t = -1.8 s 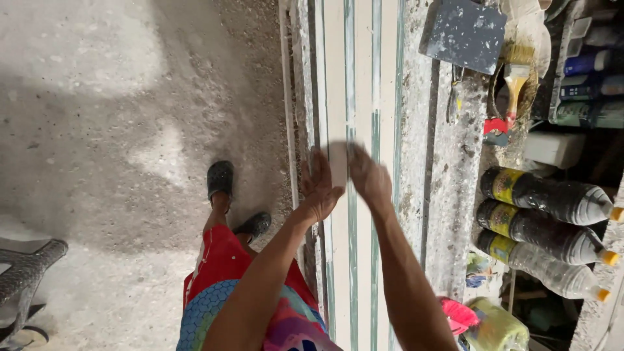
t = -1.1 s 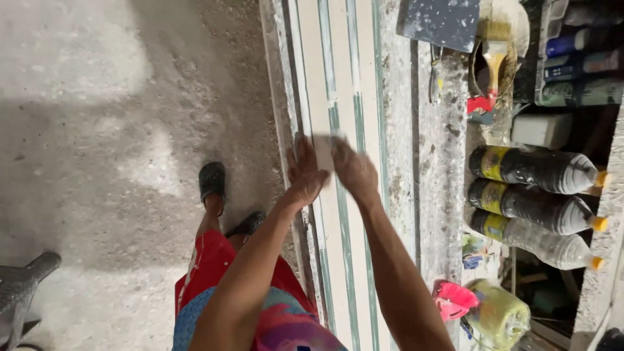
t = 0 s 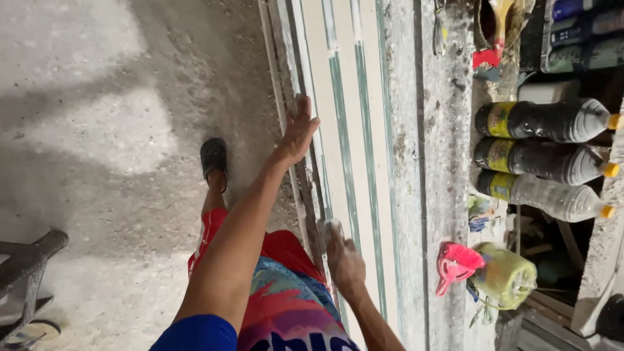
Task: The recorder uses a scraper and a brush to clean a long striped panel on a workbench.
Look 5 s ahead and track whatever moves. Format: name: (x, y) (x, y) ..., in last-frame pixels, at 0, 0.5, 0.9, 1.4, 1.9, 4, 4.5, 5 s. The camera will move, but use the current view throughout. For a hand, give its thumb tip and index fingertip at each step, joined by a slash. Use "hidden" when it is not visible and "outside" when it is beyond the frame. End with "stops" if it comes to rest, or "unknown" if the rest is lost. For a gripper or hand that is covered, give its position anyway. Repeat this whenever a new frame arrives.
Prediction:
metal scraper with wooden handle: (332, 230) (338, 232) (329, 189) (324, 172) (332, 182) (321, 61) (326, 77) (324, 52)
left hand: (321, 114)/(310, 92) (322, 116)/(313, 97) (308, 111)/(317, 99) (320, 125)/(318, 105) (321, 115)/(316, 98) (313, 103)/(311, 98) (312, 97)/(312, 109) (310, 91)/(308, 123)
right hand: (324, 240)/(325, 219) (331, 241)/(330, 220) (324, 206)/(325, 185) (324, 189)/(323, 172) (326, 196)/(326, 180) (312, 74)/(315, 66) (314, 89)/(317, 76) (313, 60)/(313, 54)

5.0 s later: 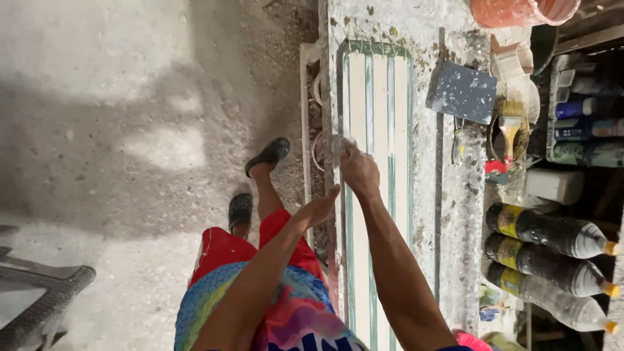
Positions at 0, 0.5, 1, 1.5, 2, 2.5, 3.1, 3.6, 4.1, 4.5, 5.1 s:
metal scraper with wooden handle: (347, 147) (335, 141) (337, 161) (334, 131) (330, 129) (329, 125) (335, 137) (341, 130) (332, 140) (330, 141) (331, 126)
left hand: (335, 183)/(330, 204) (331, 151)/(325, 168) (322, 107)/(313, 103) (324, 111)/(313, 104) (317, 118)/(313, 110) (327, 97)/(312, 85) (326, 99)/(317, 92) (330, 96)/(323, 97) (334, 99)/(322, 102) stops
right hand: (338, 155)/(338, 148) (332, 157)/(333, 153) (326, 175)/(331, 162) (329, 151)/(333, 138) (323, 145)/(327, 129) (320, 139)/(326, 131) (328, 147)/(327, 134) (335, 141)/(338, 125) (326, 151)/(329, 136) (323, 152)/(327, 134) (325, 135)/(326, 127)

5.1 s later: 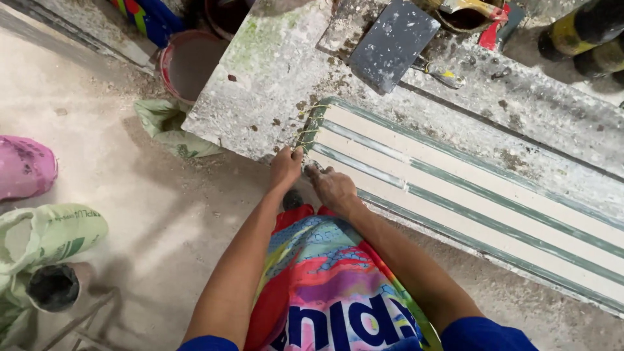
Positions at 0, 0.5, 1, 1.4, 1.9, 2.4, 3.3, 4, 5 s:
metal scraper with wooden handle: (313, 171) (311, 174) (415, 215) (433, 248) (378, 208) (428, 234) (449, 221) (404, 208) (388, 205)
left hand: (298, 147)/(293, 156) (301, 148)/(294, 160) (303, 150)/(299, 161) (312, 155)/(304, 164) (321, 158)/(310, 166) (356, 184)/(345, 154) (346, 186)/(311, 170) (325, 175)/(279, 179) (323, 176)/(281, 177)
right hand: (314, 183)/(311, 174) (312, 188)/(308, 180) (412, 226)/(409, 206) (439, 240)/(442, 234) (376, 215)/(379, 215) (425, 236)/(422, 229) (450, 233)/(446, 215) (405, 222)/(397, 207) (390, 219)/(382, 205)

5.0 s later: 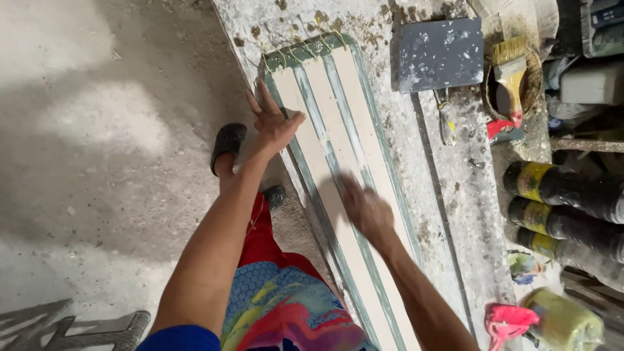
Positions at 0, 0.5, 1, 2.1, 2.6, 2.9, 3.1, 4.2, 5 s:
metal scraper with wooden handle: (346, 181) (331, 144) (318, 118) (323, 119) (303, 94) (315, 121) (294, 86) (298, 82) (387, 208)
left hand: (305, 115)/(261, 84) (300, 110)/(259, 83) (298, 105)/(267, 85) (290, 102)/(264, 86) (285, 127)/(270, 102) (291, 100)/(268, 86) (286, 110)/(270, 96) (281, 98)/(266, 87) (299, 107)/(265, 89)
right hand: (341, 195)/(339, 179) (320, 156)/(321, 144) (308, 130)/(313, 123) (312, 133)/(314, 119) (296, 107)/(300, 95) (304, 129)/(308, 114) (290, 101)/(292, 89) (295, 96)/(296, 86) (376, 213)/(379, 197)

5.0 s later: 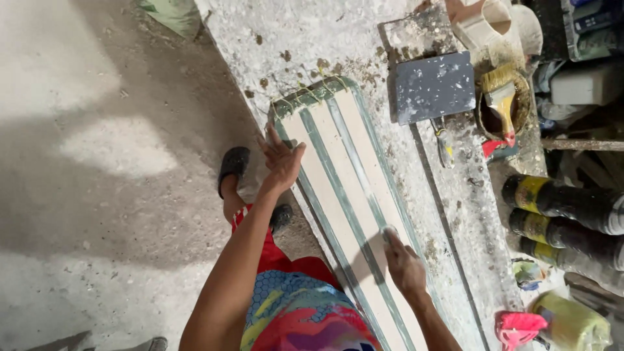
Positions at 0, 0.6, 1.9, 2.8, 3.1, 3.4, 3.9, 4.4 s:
metal scraper with wooden handle: (389, 237) (381, 228) (353, 166) (359, 181) (344, 123) (348, 150) (335, 123) (328, 109)
left hand: (302, 142)/(269, 125) (316, 147)/(266, 120) (313, 154)/(264, 124) (313, 153)/(266, 124) (314, 163)/(267, 131) stops
right hand: (379, 242)/(381, 226) (372, 232)/(373, 217) (345, 178)/(345, 167) (353, 190)/(354, 179) (336, 135)/(336, 125) (342, 160)/(341, 148) (329, 132)/(329, 124) (325, 117)/(326, 109)

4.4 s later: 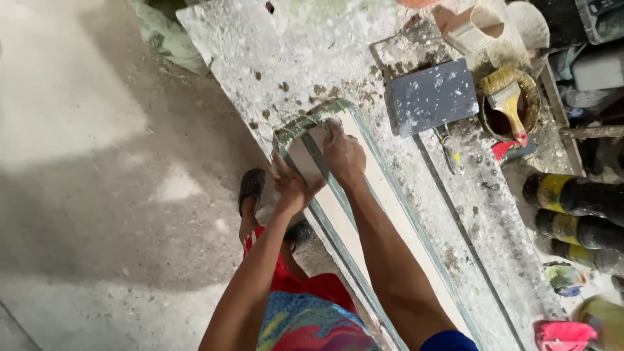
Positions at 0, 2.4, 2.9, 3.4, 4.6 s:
metal scraper with wooden handle: (331, 126) (269, 320) (282, 335) (423, 290) (455, 229)
pink plastic hand brush: (563, 335) (563, 335) (563, 335) (563, 335) (541, 325)
left hand: (327, 180)/(272, 150) (378, 237)/(402, 223) unknown
right hand: (328, 135)/(330, 125) (280, 343)/(278, 347) outside (457, 347)/(465, 346) (502, 321)/(502, 324)

